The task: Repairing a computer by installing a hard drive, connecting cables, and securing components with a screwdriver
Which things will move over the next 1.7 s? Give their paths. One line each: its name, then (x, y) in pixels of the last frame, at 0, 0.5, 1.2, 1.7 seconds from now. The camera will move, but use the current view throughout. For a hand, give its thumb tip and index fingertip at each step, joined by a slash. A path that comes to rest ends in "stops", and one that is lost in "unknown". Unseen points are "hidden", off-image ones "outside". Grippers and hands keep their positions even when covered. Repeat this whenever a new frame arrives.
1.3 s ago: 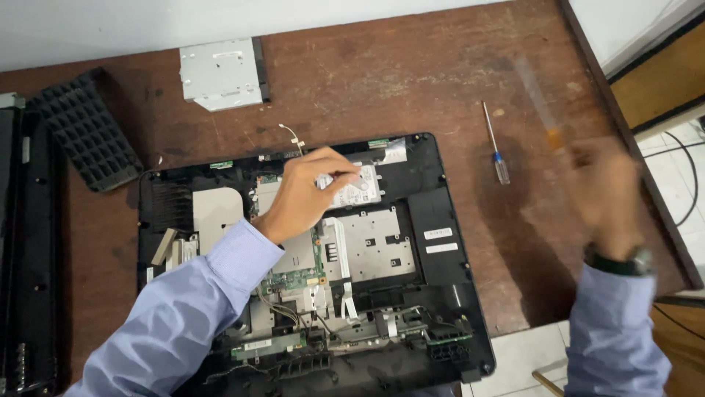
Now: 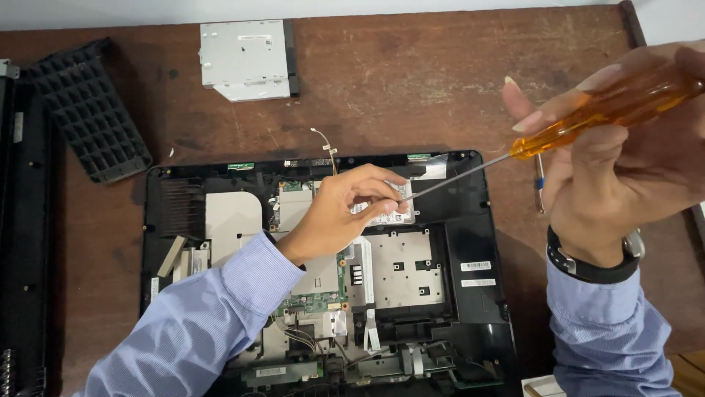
orange-handled screwdriver: (542, 141) (525, 155) (528, 155) (536, 148)
right hand: (611, 124)/(622, 84) (555, 152)/(671, 91) (551, 153)/(648, 90) (581, 134)/(688, 57)

